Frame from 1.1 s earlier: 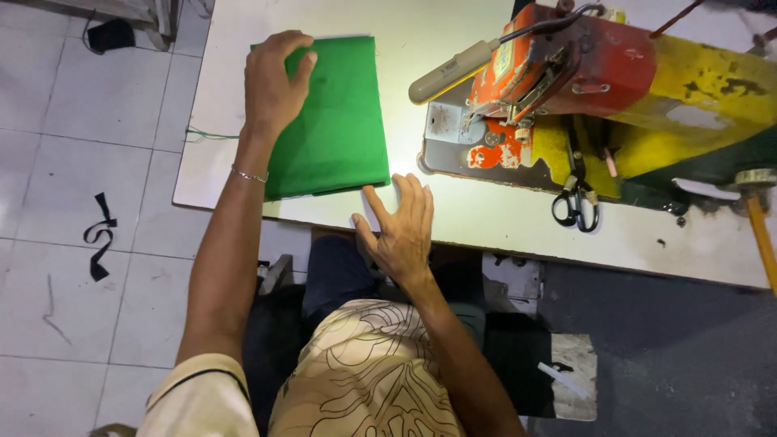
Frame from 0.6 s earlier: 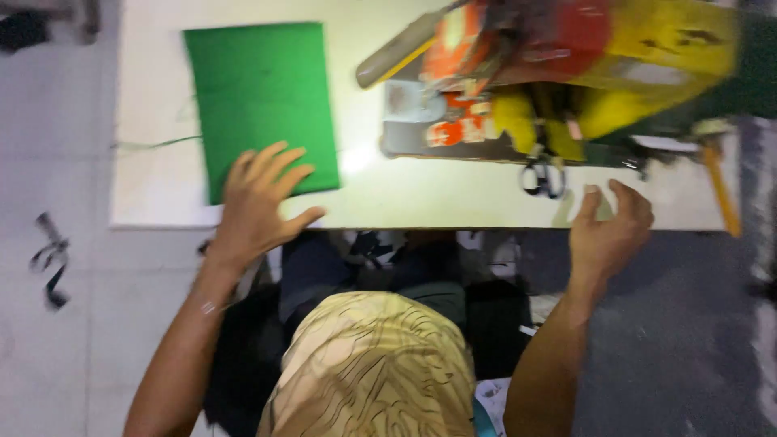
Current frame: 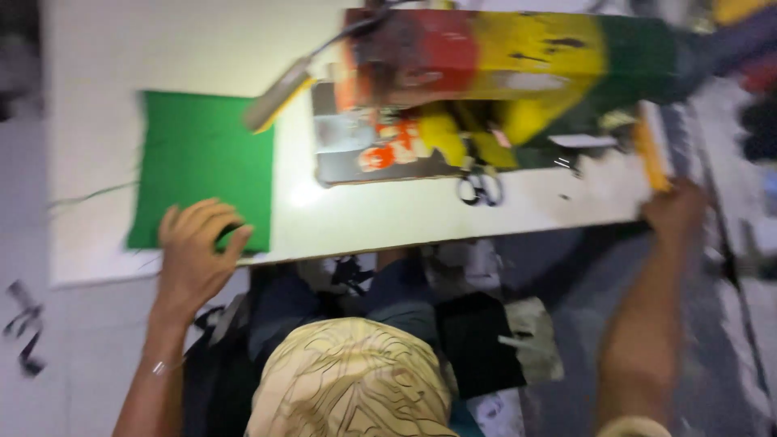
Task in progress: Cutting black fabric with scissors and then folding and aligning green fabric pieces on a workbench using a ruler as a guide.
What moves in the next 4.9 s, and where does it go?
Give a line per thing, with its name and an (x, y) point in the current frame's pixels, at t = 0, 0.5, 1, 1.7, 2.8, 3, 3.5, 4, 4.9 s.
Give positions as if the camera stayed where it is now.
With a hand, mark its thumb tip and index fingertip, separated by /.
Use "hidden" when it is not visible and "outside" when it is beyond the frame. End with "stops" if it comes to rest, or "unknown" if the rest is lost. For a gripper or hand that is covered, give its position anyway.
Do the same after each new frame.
folded green fabric: (204, 171) (184, 184) (190, 184) (186, 183) (196, 178) (199, 177) (181, 161) (198, 157) (206, 157)
yellow-orange ruler: (652, 152) (471, 229) (354, 216) (321, 212) (346, 194) (349, 188) (341, 174) (447, 167) (433, 181)
left hand: (248, 231)/(243, 227) (176, 214)/(174, 194) (139, 244)/(138, 254) (157, 265)/(142, 259) (177, 253)/(193, 237) (182, 257)/(196, 245) (181, 235)/(189, 231) (247, 219)/(245, 213) (256, 225)/(253, 222)
right hand: (652, 198)/(666, 177) (498, 294)/(505, 282) (411, 254)/(407, 236) (361, 236)/(367, 212) (381, 223)/(386, 205) (384, 218)/(389, 202) (381, 215)/(390, 195) (459, 213)/(473, 193) (299, 234)/(302, 215)

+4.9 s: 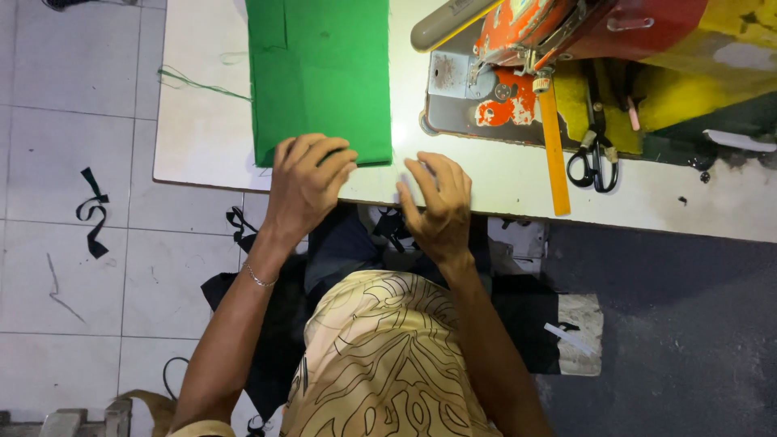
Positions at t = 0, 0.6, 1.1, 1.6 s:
left hand: (354, 163)/(351, 159) outside outside outside
right hand: (398, 182)/(406, 162) (387, 158)/(394, 140) outside outside

